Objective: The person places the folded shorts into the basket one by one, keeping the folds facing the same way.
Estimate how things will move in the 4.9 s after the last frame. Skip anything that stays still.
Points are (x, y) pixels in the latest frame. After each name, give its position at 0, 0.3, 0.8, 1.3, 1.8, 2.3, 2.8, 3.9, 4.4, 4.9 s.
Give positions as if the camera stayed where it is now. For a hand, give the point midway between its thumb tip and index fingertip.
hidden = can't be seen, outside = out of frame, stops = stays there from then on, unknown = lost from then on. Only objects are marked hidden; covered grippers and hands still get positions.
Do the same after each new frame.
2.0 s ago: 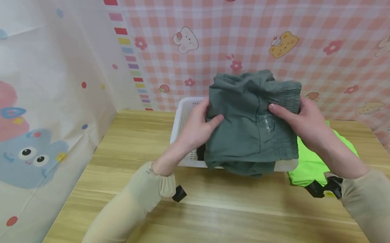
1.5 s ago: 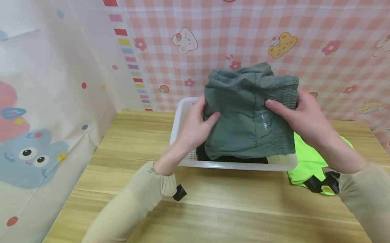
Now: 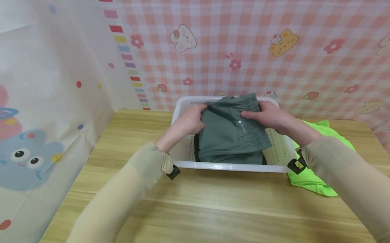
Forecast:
gray-green folded shorts: (233, 132) (231, 134) (231, 134) (231, 134) (231, 135) stops
left hand: (204, 115) (203, 119) (209, 121) (211, 126) (209, 130) (205, 132) (204, 133) unknown
right hand: (239, 110) (239, 114) (245, 108) (244, 113) (243, 117) (243, 119) (242, 121) (245, 126) (243, 125) (250, 121)

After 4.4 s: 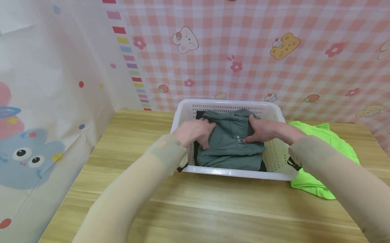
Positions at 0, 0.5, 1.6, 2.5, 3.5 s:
left hand: (210, 135) (221, 126) (265, 139) (302, 161) (329, 193)
right hand: (244, 126) (251, 122) (302, 136) (325, 144) (335, 150)

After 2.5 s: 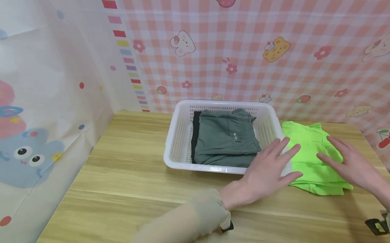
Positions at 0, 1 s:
left hand: (294, 157) (321, 189)
right hand: (317, 143) (327, 148)

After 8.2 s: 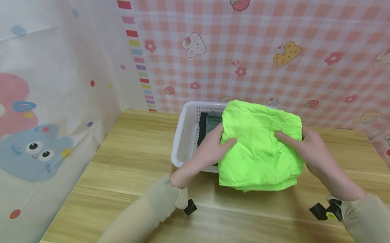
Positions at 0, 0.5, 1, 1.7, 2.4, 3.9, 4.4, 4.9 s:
neon green folded shorts: (260, 146) (251, 140) (241, 134) (237, 136) (237, 132) (234, 137) stops
left hand: (231, 131) (223, 122) (217, 117) (212, 118) (214, 116) (217, 131) stops
right hand: (272, 131) (263, 120) (255, 115) (249, 118) (254, 109) (250, 121) (250, 122) (253, 121)

